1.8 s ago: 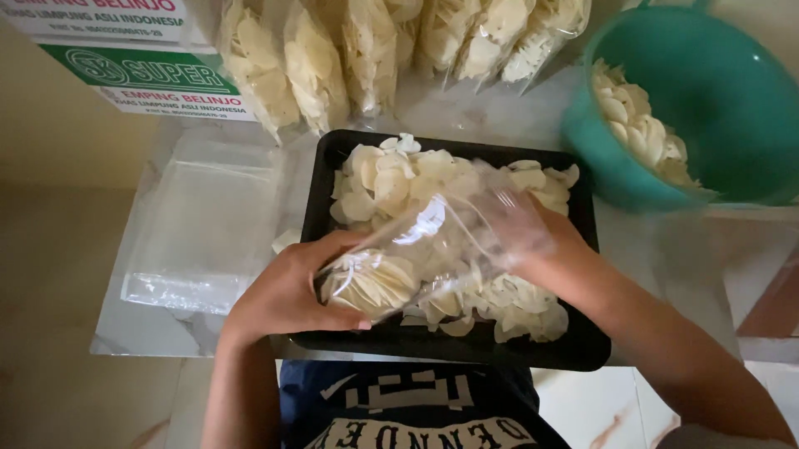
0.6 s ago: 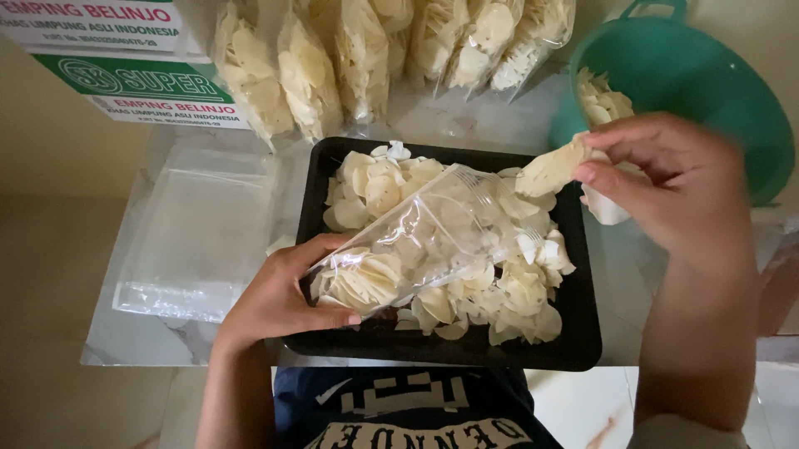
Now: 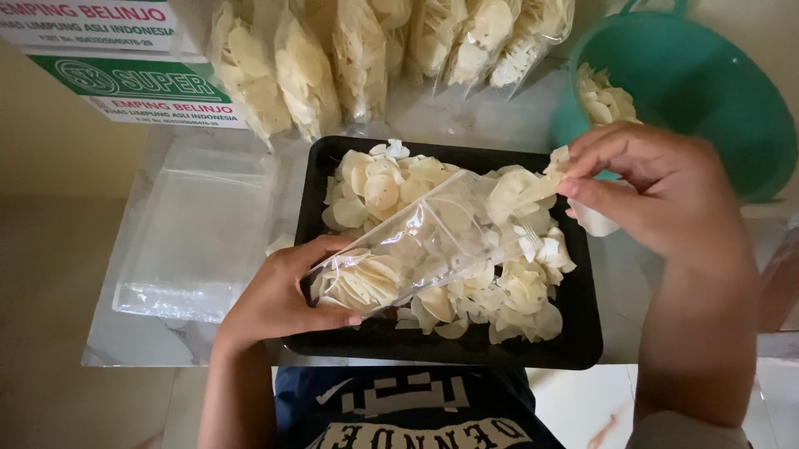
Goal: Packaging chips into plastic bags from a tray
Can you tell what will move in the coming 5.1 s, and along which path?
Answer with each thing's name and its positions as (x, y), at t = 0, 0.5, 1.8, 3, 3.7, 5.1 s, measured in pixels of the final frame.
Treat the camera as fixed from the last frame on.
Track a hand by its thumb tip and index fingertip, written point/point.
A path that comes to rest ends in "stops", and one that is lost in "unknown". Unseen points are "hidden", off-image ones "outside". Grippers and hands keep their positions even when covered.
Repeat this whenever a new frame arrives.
clear plastic bag partly filled with chips: (412, 247) (413, 248) (411, 250) (384, 246) (355, 244) (380, 248)
handful of pale chips: (556, 187) (569, 189) (512, 208) hidden hidden hidden
left hand: (354, 325)/(355, 249) (355, 325)/(356, 249) (354, 324)/(355, 248) (393, 319)/(370, 236) (370, 315)/(357, 229) (384, 309)/(380, 255)
right hand: (571, 197)/(577, 181) (571, 193)/(574, 176) (501, 186)/(526, 173) (418, 324)/(427, 205) (452, 252)/(428, 196) (435, 137)/(448, 102)

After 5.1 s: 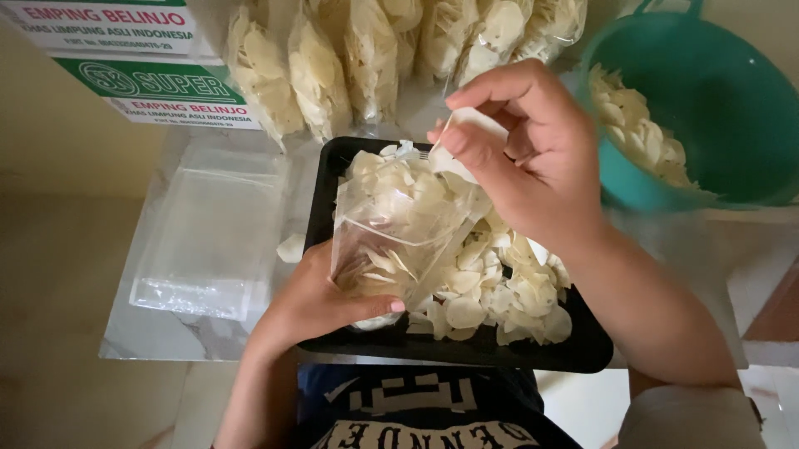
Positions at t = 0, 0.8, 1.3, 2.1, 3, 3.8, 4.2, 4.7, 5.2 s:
clear plastic bag partly filled with chips: (391, 249) (374, 235) (367, 246) (337, 241) (387, 245) (385, 249) (385, 250) (371, 248) (391, 260)
handful of pale chips: hidden hidden hidden hidden (438, 161) (418, 176) hidden hidden hidden
left hand: (394, 310)/(391, 256) (392, 334)/(357, 191) (404, 299)/(334, 187) (361, 283)/(286, 175) (392, 310)/(377, 208) (392, 306)/(381, 218) (390, 307)/(382, 213) (385, 306)/(357, 209) (379, 278)/(386, 215)
right hand: (445, 141)/(459, 106) (444, 265)/(406, 189) (441, 258)/(391, 190) (454, 254)/(456, 254) (456, 149)/(476, 134) (425, 182)/(441, 137) (415, 188)/(422, 172) (451, 246)/(438, 175) (429, 293)/(393, 241)

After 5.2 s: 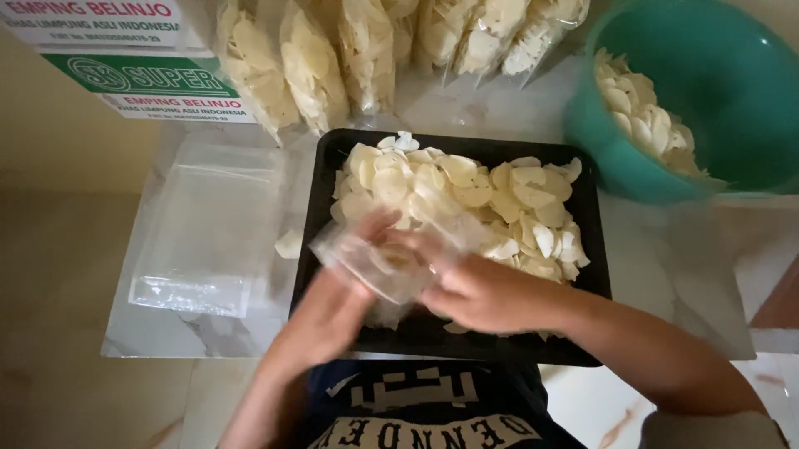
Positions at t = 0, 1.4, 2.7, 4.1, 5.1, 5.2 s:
clear plastic bag partly filled with chips: (390, 259) (417, 230) (428, 237) (424, 238) (431, 233) (420, 234)
handful of pale chips: hidden hidden (574, 215) (489, 225) hidden hidden
left hand: (375, 278)/(384, 213) (396, 292)/(335, 185) (402, 307)/(357, 191) (405, 306)/(361, 194) (367, 258)/(372, 211) (366, 247)/(383, 237)
right hand: (429, 292)/(392, 239) (506, 278)/(487, 251) (575, 216)/(572, 197) (506, 239)/(521, 197) (455, 274)/(463, 283) (456, 273)/(444, 225)

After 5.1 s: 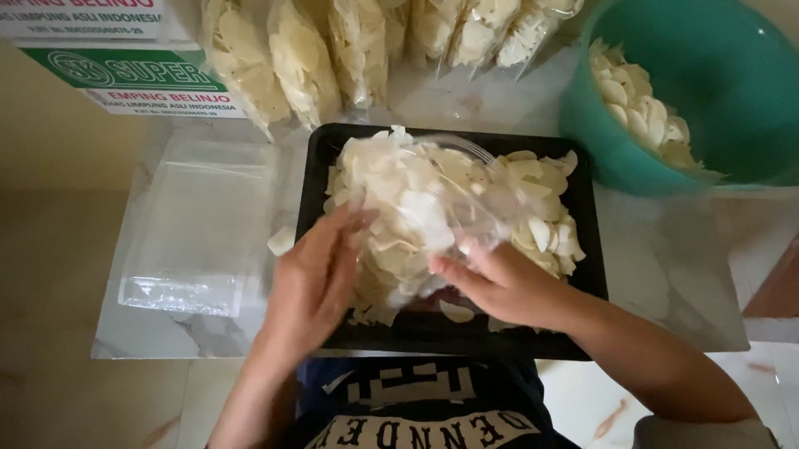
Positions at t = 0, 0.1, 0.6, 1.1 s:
clear plastic bag partly filled with chips: (418, 222) (408, 224) (416, 216) (399, 222)
left hand: (353, 249)/(357, 201) (352, 237)/(370, 226) (355, 247)/(364, 254) (328, 252)/(338, 244)
right hand: (444, 263)/(453, 272) (444, 262)/(432, 214) (470, 240)/(465, 260) (456, 239)/(474, 257)

